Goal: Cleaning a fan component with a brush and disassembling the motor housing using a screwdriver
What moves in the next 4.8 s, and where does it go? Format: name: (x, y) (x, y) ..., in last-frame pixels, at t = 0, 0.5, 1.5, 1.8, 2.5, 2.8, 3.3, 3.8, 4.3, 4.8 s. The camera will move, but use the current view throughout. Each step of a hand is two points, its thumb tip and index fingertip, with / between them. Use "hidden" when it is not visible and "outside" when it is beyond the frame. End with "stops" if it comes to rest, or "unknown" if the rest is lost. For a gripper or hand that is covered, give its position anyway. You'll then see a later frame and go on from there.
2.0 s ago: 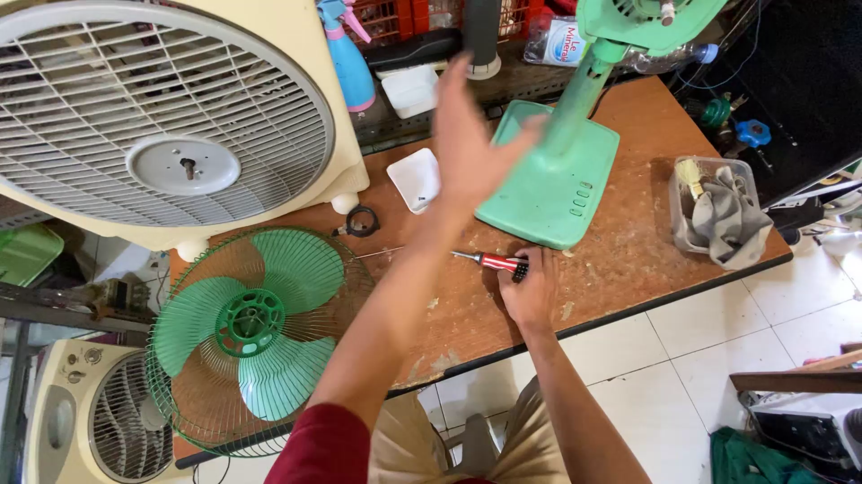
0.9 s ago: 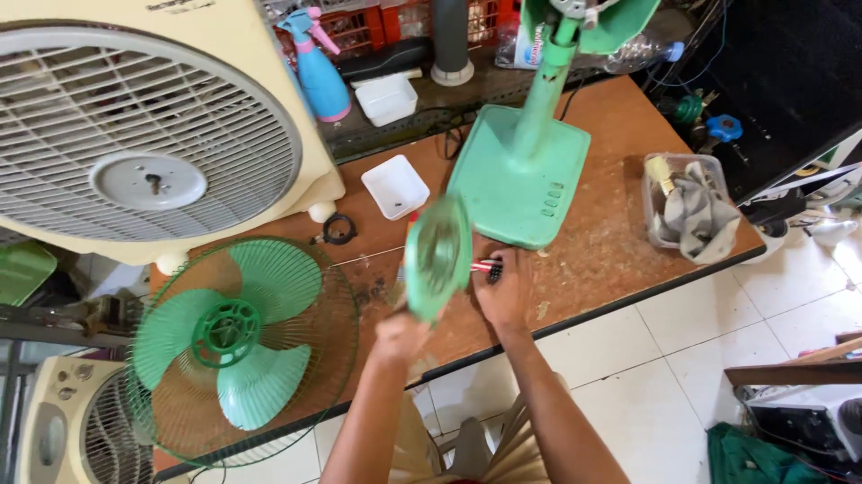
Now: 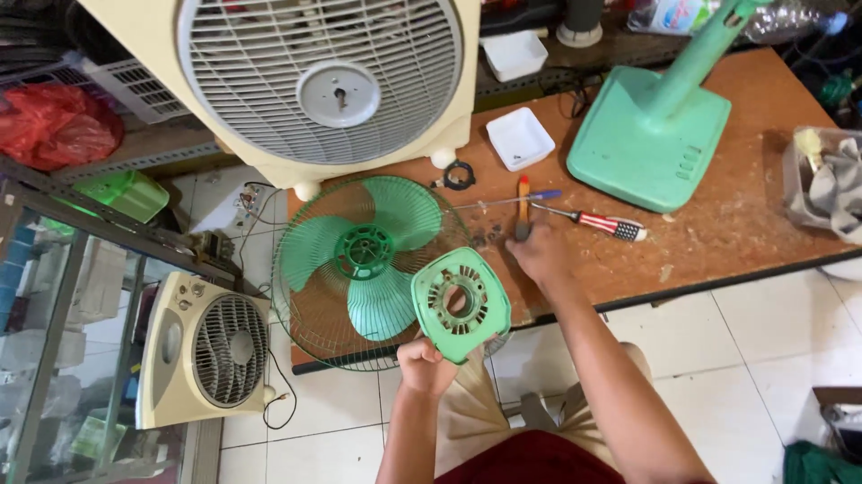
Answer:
green plastic motor cover: (459, 301) (459, 306) (492, 343) (509, 316) (489, 305) (473, 303) (415, 345) (383, 386) (377, 382) (411, 353)
wooden paintbrush with red tip: (523, 212) (531, 297) (538, 434) (554, 396) (541, 393) (538, 397) (510, 453) outside outside (533, 483)
left hand: (436, 363)/(463, 278) (429, 359)/(458, 308) (428, 340)/(498, 330) (446, 328)/(497, 319) (430, 326)/(491, 289) (412, 321)/(472, 286) (363, 379)/(397, 329) (313, 419)/(366, 359) (311, 419)/(364, 349) (331, 389)/(384, 318)
right hand: (503, 242)/(526, 233) (534, 304)/(524, 302) (492, 430)/(489, 410) (533, 381)/(532, 361) (499, 385)/(483, 368) (503, 401)/(487, 383) (472, 456)/(458, 441) outside/(427, 465) outside/(448, 465) outside/(509, 449)

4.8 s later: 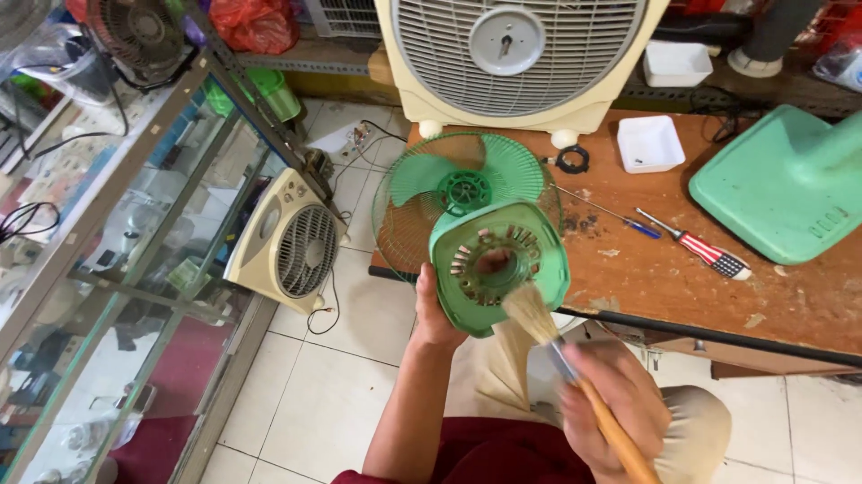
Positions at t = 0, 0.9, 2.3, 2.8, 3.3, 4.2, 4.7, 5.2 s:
green plastic motor cover: (498, 265) (536, 262) (602, 307) (599, 345) (598, 368) (582, 353) (580, 293) (591, 244)
wooden paintbrush with red tip: (582, 386) (661, 349) (731, 454) (679, 456) outside outside (618, 408) (615, 320)
left hand: (425, 266)/(482, 232) (472, 256)/(529, 236) (542, 288)/(602, 270) (540, 303)/(603, 317) (528, 326)/(600, 345) (520, 326)/(584, 328) (522, 272)/(565, 265) (564, 230)/(608, 228)
right hand: (568, 389)/(574, 347) (640, 318)/(644, 298) (687, 390)/(693, 372) (649, 386)/(642, 377) (558, 445)/(553, 420) (585, 444)/(578, 415) (591, 361)/(603, 343) (579, 298)/(572, 281)

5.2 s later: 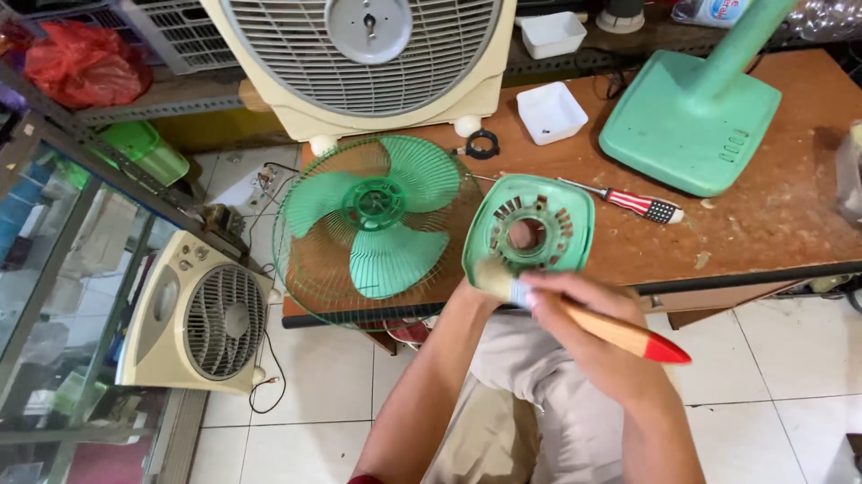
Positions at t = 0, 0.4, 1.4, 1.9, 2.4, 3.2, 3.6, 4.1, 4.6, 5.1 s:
green plastic motor cover: (529, 234) (573, 148) (571, 184) (566, 186) (560, 187) (559, 183) (556, 186) (561, 174) (561, 162) (562, 163)
wooden paintbrush with red tip: (582, 316) (639, 200) (618, 219) (612, 214) (654, 200) (670, 220) (670, 220) (644, 218) (660, 222) (656, 216)
left hand: (496, 225)/(541, 212) (533, 172)/(578, 162) (505, 223)/(539, 217) stops
right hand: (533, 300)/(519, 282) (585, 164)/(578, 147) (593, 209)/(583, 201) (589, 205)/(576, 194) (636, 183)/(624, 173) (653, 199)/(643, 197) (657, 190)/(648, 189) (627, 199)/(624, 201) (636, 194)/(630, 202) (633, 196)/(631, 197)

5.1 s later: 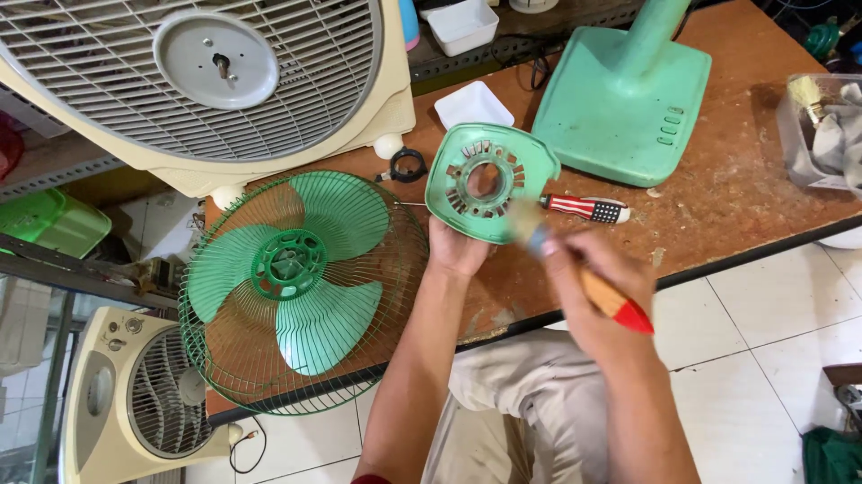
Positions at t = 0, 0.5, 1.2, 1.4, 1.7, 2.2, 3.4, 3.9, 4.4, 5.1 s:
green plastic motor cover: (489, 181) (491, 214) (492, 221) (487, 218) (487, 214) (480, 213) (470, 212) (479, 209) (495, 198) (507, 203)
wooden paintbrush with red tip: (579, 269) (540, 290) (522, 270) (477, 273) (518, 243) (511, 259) (554, 244) (565, 249) (586, 239) (559, 245)
left hand: (442, 257)/(473, 245) (445, 257)/(475, 245) (442, 255)/(472, 240) (432, 247)/(463, 232) (427, 259)/(456, 243) (422, 254)/(449, 238) (427, 250)/(452, 236) (430, 247)/(455, 233) stops
right hand: (551, 246)/(548, 248) (508, 285)/(500, 271) (510, 271)/(497, 241) (461, 288)/(446, 265) (510, 252)/(503, 228) (501, 277)/(492, 255) (551, 245)/(542, 229) (559, 251)/(560, 239) (586, 243)/(582, 217) (558, 254)/(550, 230)

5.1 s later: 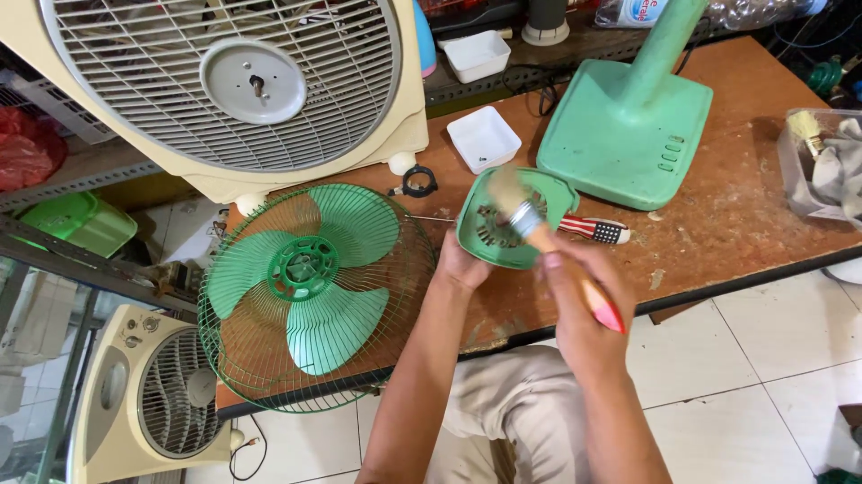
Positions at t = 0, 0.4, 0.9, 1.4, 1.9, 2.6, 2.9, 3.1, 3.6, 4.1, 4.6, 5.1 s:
green plastic motor cover: (513, 216) (511, 212) (513, 219) (506, 216) (491, 217) (482, 219) (484, 220) (487, 220) (491, 224) (495, 222) stops
wooden paintbrush with red tip: (555, 250) (537, 279) (565, 254) (525, 280) (566, 245) (576, 261) (561, 264) (539, 294) (541, 262) (530, 292) (529, 266) (531, 278)
right hand: (554, 258)/(547, 236) (526, 278)/(514, 271) (566, 262)/(560, 237) (514, 286)/(503, 277) (563, 252)/(557, 231) (584, 251)/(559, 258) (569, 254)/(548, 270) (534, 273)/(519, 300) (549, 262)/(526, 265) (532, 276)/(508, 290) (535, 268)/(512, 260) (535, 279)/(516, 268)

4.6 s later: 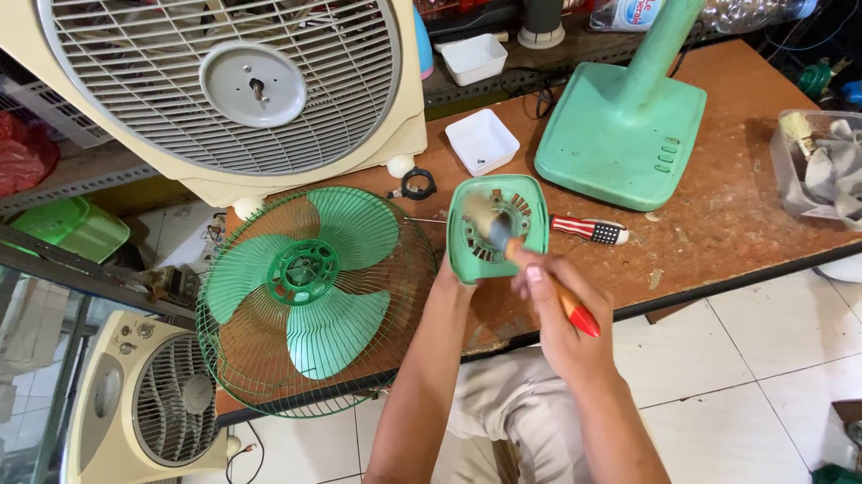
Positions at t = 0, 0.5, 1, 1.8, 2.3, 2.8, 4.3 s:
green plastic motor cover: (497, 226) (496, 223) (495, 226) (507, 219) (511, 218) (499, 214) (476, 219)
wooden paintbrush with red tip: (531, 265) (533, 277) (547, 265) (526, 261) (553, 252) (537, 270) (559, 289)
right hand: (536, 267)/(513, 259) (537, 278)/(518, 267) (549, 270)/(539, 253) (529, 271)/(520, 250) (562, 256)/(552, 235) (538, 263)/(522, 260) (563, 268)/(543, 286)

